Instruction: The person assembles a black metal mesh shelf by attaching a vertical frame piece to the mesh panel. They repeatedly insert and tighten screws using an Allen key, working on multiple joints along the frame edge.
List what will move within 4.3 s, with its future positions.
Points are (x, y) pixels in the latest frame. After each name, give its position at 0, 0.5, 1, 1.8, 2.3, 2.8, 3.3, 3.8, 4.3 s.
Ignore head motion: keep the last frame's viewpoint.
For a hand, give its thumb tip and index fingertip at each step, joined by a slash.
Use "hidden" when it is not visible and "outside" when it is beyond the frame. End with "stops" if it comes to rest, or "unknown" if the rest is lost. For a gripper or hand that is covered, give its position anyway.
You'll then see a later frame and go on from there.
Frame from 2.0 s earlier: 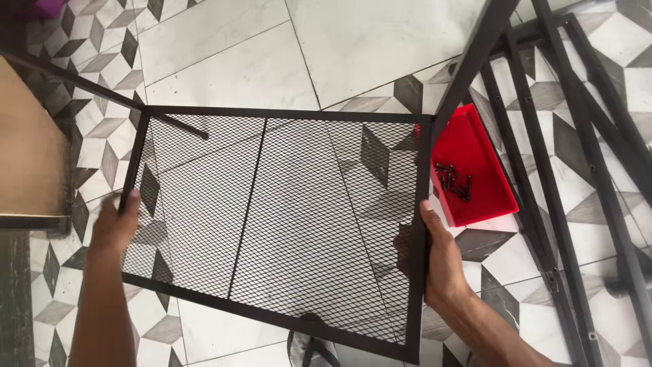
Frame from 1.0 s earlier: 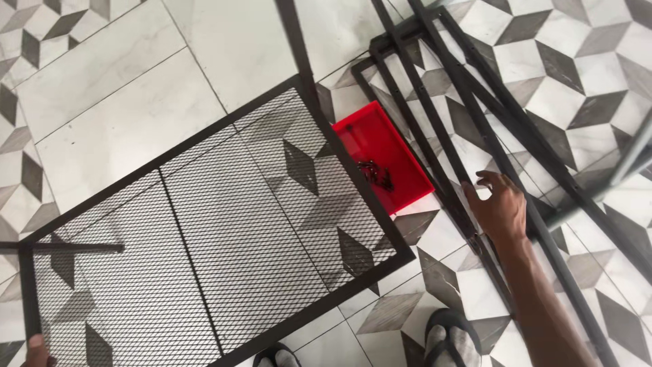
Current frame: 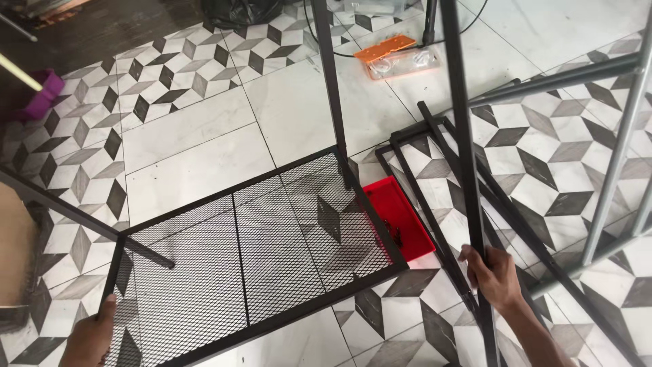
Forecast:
black mesh shelf panel with two attached legs: (247, 260) (242, 250) (235, 243) (236, 232) (238, 246) (235, 271) (218, 279) (208, 252) (208, 252)
long black square metal tube: (466, 153) (401, 123) (390, 150) (400, 153) (424, 129) (447, 126) (448, 133) (436, 133) (424, 133)
left hand: (118, 287)/(112, 316) (113, 283)/(108, 317) (106, 276)/(89, 295) (349, 257)/(397, 224) (349, 277)/(397, 254) (349, 302)/(384, 281) (340, 305)/(349, 290) (371, 286)/(373, 265) (420, 254)/(419, 246)
right hand: (465, 248)/(463, 263) (397, 175)/(401, 197) (370, 203)/(384, 216) (383, 191)/(392, 211) (411, 162)/(422, 187) (416, 168)/(425, 194) (418, 178)/(432, 204) (415, 176)/(426, 204) (414, 182)/(411, 207)

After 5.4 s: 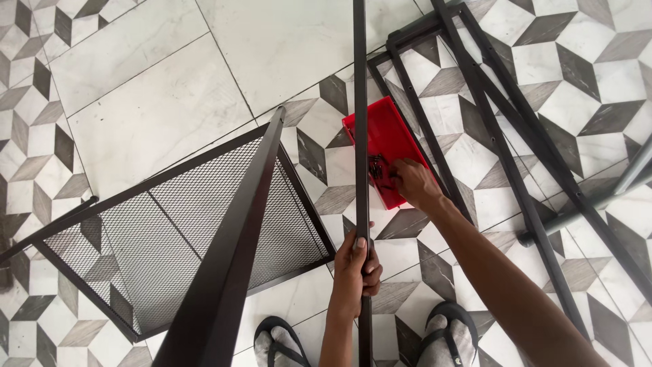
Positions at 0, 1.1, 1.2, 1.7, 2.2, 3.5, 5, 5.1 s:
black mesh shelf panel with two attached legs: (183, 234) (183, 234) (183, 234) (183, 234) (183, 234) (183, 234) (170, 245) (170, 244)
long black square metal tube: (362, 153) (369, 133) (369, 134) (379, 147) (380, 151) (377, 112) (391, 114) (391, 115)
left hand: (363, 236)/(375, 224) (375, 178)/(386, 167) (383, 179)/(387, 168) (396, 195)/(388, 166) (400, 201)/(385, 167) (327, 207)/(340, 205) (308, 246)/(310, 228) (308, 247)/(310, 232)
right hand: (396, 178)/(391, 169) (404, 244)/(402, 236) (405, 244)/(403, 237) (409, 247)/(401, 250) (413, 261)/(400, 253) (402, 229)/(404, 233) (410, 228)/(408, 234) (411, 227)/(407, 231)

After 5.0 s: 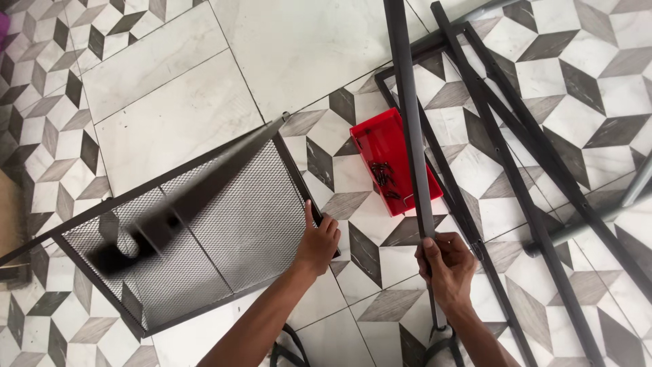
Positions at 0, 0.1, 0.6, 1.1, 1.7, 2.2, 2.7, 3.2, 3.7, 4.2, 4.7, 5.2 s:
black mesh shelf panel with two attached legs: (199, 242) (199, 240) (190, 232) (187, 219) (184, 220) (194, 218) (217, 212) (223, 204) (223, 204) (218, 201) (224, 199) (226, 197)
long black square metal tube: (412, 122) (411, 123) (363, 124) (329, 129) (313, 135) (250, 159) (240, 179) (239, 230) (246, 246) (264, 263) (296, 284) (287, 282)
left hand: (326, 250)/(329, 233) (327, 252)/(328, 236) (336, 276)/(332, 242) (337, 275)/(353, 234) (337, 271)/(346, 247) (344, 266)/(340, 237) (348, 259)/(345, 231) (349, 257)/(346, 229) (348, 252)/(346, 230) (344, 247)/(341, 225) (350, 253)/(345, 226) (355, 243)/(354, 218)
right hand: (428, 237)/(426, 244) (429, 236)/(425, 241) (398, 234)/(397, 237) (368, 249)/(368, 246) (362, 252)/(363, 240) (365, 250)/(369, 238) (362, 242)/(369, 237) (361, 242)/(366, 229) (358, 240)/(366, 226) (361, 237)/(367, 218) stops

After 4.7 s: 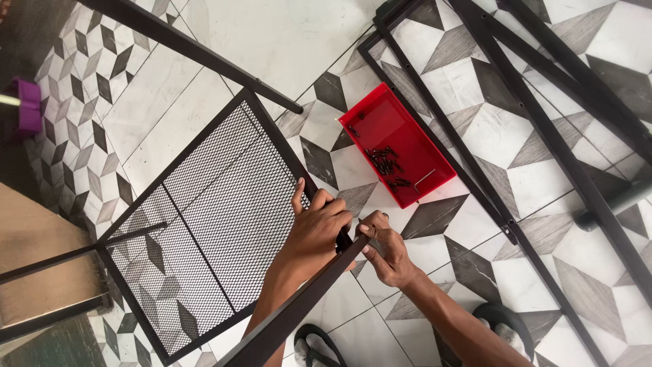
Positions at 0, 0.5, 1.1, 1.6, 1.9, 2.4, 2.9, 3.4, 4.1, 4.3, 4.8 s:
long black square metal tube: (290, 314) (281, 312) (294, 318) (287, 315) (284, 312) (280, 310) (274, 315) (261, 311) (251, 311) (249, 311) (246, 306)
left hand: (352, 266)/(343, 237) (356, 254)/(350, 228) (360, 286)/(370, 278) (349, 269)/(341, 282) (345, 265)/(339, 278) (295, 290)/(314, 276) (318, 242)/(330, 231) (321, 241)/(337, 227) (317, 242)/(333, 223) stops
right hand: (361, 248)/(361, 229) (362, 244)/(362, 226) (367, 247)/(367, 226) (366, 247)/(364, 225) (366, 248)/(366, 227) (366, 248)/(364, 227) (365, 248)/(363, 225) (365, 246)/(363, 224) (376, 247)/(367, 224) (408, 190)/(399, 182) (418, 180)/(418, 180)

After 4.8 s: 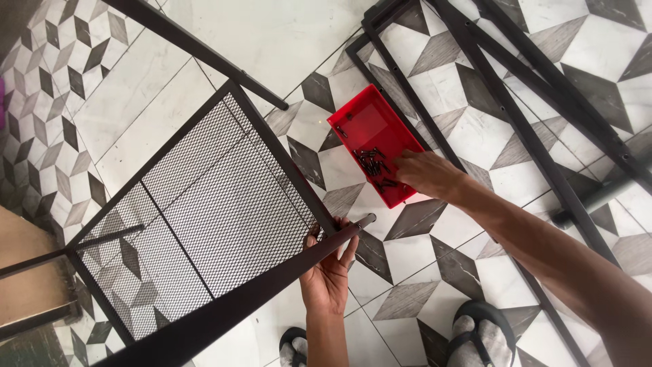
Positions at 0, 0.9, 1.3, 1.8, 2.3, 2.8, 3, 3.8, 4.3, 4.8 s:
long black square metal tube: (239, 304) (235, 303) (244, 313) (234, 305) (233, 305) (231, 301) (229, 300) (218, 282) (222, 289) (216, 271)
silver Allen key: hidden (368, 221) (365, 223) (372, 221) (370, 234) (358, 203) (372, 218) (352, 202) (372, 223) (366, 230)
right hand: (408, 177)/(408, 177) (375, 224)/(370, 215) (377, 230)/(366, 222) (386, 236)/(376, 218) (382, 251)/(369, 235) (358, 199)/(355, 191) (383, 216)/(374, 214) (378, 216)/(352, 211) (379, 233)/(374, 221) (372, 233)/(367, 222)

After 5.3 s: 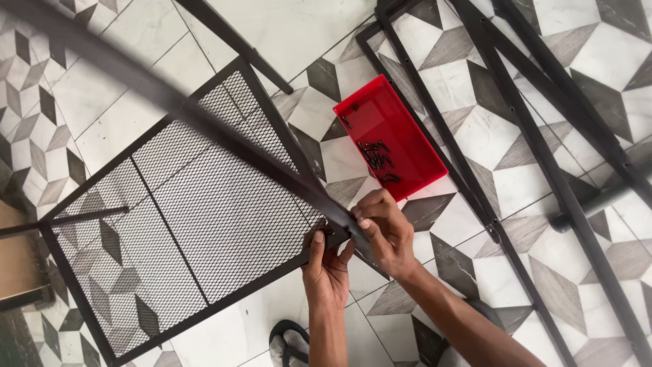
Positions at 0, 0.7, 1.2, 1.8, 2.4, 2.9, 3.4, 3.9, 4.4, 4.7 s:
black mesh shelf panel with two attached legs: (181, 224) (187, 229) (191, 230) stops
long black square metal tube: (239, 148) (254, 115) (243, 142) (266, 125) (280, 124) (290, 129) (295, 132) stops
silver Allen key: (359, 215) (359, 235) (375, 208) (384, 194) (381, 196) (408, 238) (388, 219) stops
right hand: (361, 223)/(360, 217) (362, 234)/(363, 229) (370, 206)/(369, 207) (385, 198)/(378, 197) (384, 205)/(377, 200) (415, 232)/(406, 229) (396, 224)/(394, 220) (394, 227)/(396, 231) (391, 228)/(397, 231) (392, 222)/(393, 224)

